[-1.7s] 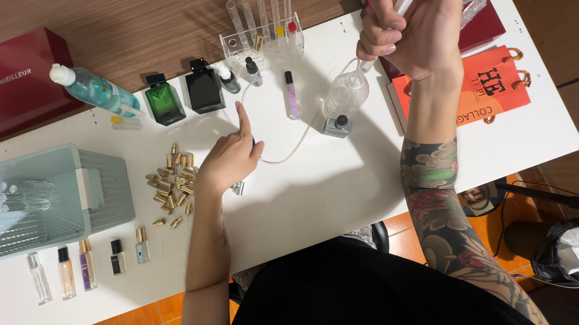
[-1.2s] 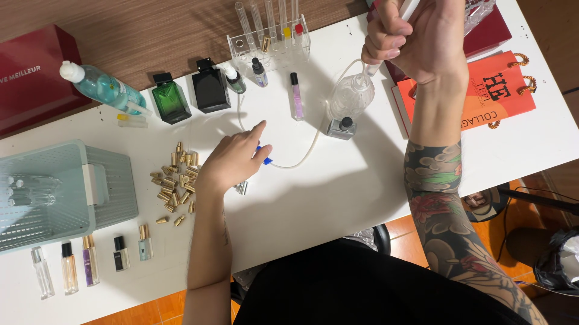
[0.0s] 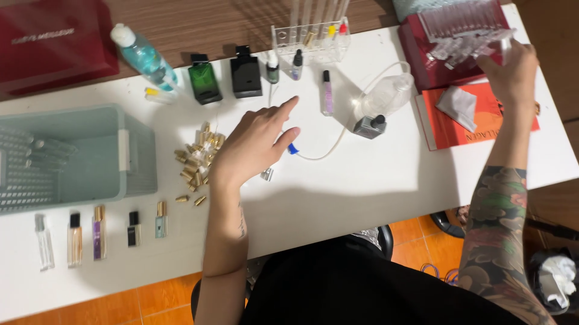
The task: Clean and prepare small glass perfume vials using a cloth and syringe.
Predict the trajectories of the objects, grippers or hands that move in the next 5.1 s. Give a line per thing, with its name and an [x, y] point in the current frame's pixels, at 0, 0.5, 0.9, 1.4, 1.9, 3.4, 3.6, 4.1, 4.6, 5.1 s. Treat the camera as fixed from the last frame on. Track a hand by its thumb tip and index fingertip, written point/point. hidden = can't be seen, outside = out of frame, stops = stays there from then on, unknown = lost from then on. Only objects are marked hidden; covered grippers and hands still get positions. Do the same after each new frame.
clear plastic syringe: [503, 38] [517, 31] [528, 26] outside [354, 125] [415, 47] [392, 53] [394, 46] [368, 52] [366, 50]
small clear glass vial: hidden hidden hidden outside [316, 111] [303, 112] [303, 114] [305, 114] [312, 118] [316, 122]
left hand: [298, 131]/[296, 98] [298, 125]/[296, 92] [297, 130]/[296, 94] [304, 137]/[306, 99] [326, 137]/[320, 87] [315, 131]/[305, 89] [313, 132]/[304, 92] [315, 131]/[299, 93] [321, 133]/[293, 107] [325, 137]/[300, 109]
right hand: [488, 67]/[498, 56] [509, 49]/[525, 36] [512, 42]/[522, 37] outside [333, 127]/[327, 99] [393, 62]/outside [376, 68]/[441, 3] [378, 59]/outside [357, 54]/outside [355, 50]/outside

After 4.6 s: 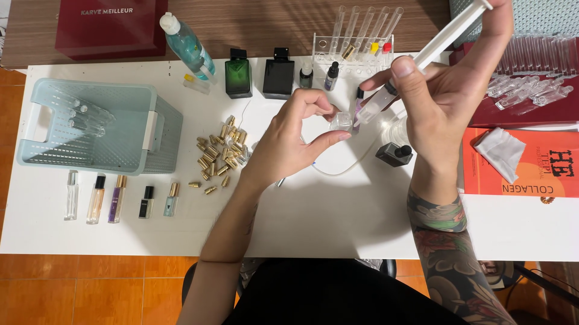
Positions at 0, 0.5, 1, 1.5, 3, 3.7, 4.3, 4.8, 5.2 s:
clear plastic syringe: [418, 63] [416, 60] [417, 61] [427, 59] [403, 59] [393, 70] [375, 93] [370, 97] [365, 100]
left hand: [347, 138]/[324, 106] [351, 144]/[331, 109] [353, 145]/[334, 114] [351, 144]/[331, 114] [347, 139]/[327, 107] stops
right hand: [405, 63]/[487, 6] [403, 59]/[489, 4] [403, 57]/[489, 3] [415, 53]/[507, 2] [390, 57]/[476, 6] [386, 66]/[436, 37] [382, 71]/[415, 63] [373, 81]/[394, 59] [370, 84]/[386, 71]

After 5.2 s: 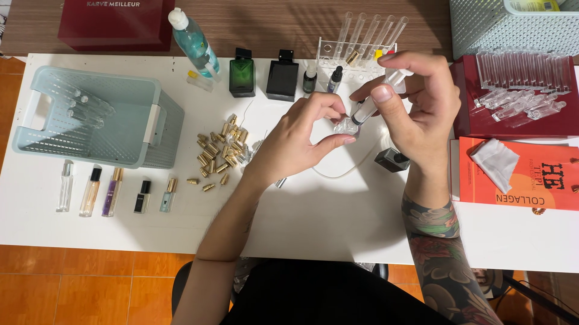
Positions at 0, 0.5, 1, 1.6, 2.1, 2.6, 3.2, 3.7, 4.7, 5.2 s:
clear plastic syringe: [373, 99] [374, 100] [374, 99] [372, 97] [374, 99] [372, 97] [418, 82] [422, 71] [423, 78] [436, 81]
small clear glass vial: [346, 126] [346, 125] [350, 125] [349, 125] [350, 126] [351, 123] [329, 139] [322, 142] stops
left hand: [353, 142]/[337, 107] [354, 142]/[338, 106] [356, 142]/[341, 105] [355, 142]/[340, 105] [354, 142]/[342, 104] [354, 141]/[339, 102] [333, 147]/[335, 128] [323, 149]/[325, 126] [298, 119]/[296, 107] [308, 119]/[304, 115]
right hand: [378, 84]/[394, 71] [374, 85]/[388, 70] [370, 86]/[383, 65] [367, 89]/[380, 64] [367, 91]/[379, 65] [366, 95]/[373, 60] [420, 67]/[440, 37] [429, 58]/[450, 32] [428, 64]/[446, 35] [446, 69]/[475, 51]

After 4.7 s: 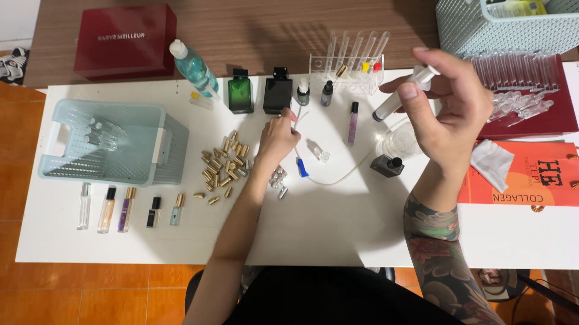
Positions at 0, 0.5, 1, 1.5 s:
clear plastic syringe: [403, 94] [414, 97] [391, 146] [374, 137]
clear tubing with blue clamp: [317, 182] [316, 189] [301, 181] [298, 176]
left hand: [295, 131]/[292, 120] [304, 130]/[300, 127] [310, 134]/[314, 125] [309, 136]/[308, 126]
right hand: [405, 81]/[420, 55] [421, 87]/[446, 69] [402, 155]/[424, 135] [387, 140]/[383, 129]

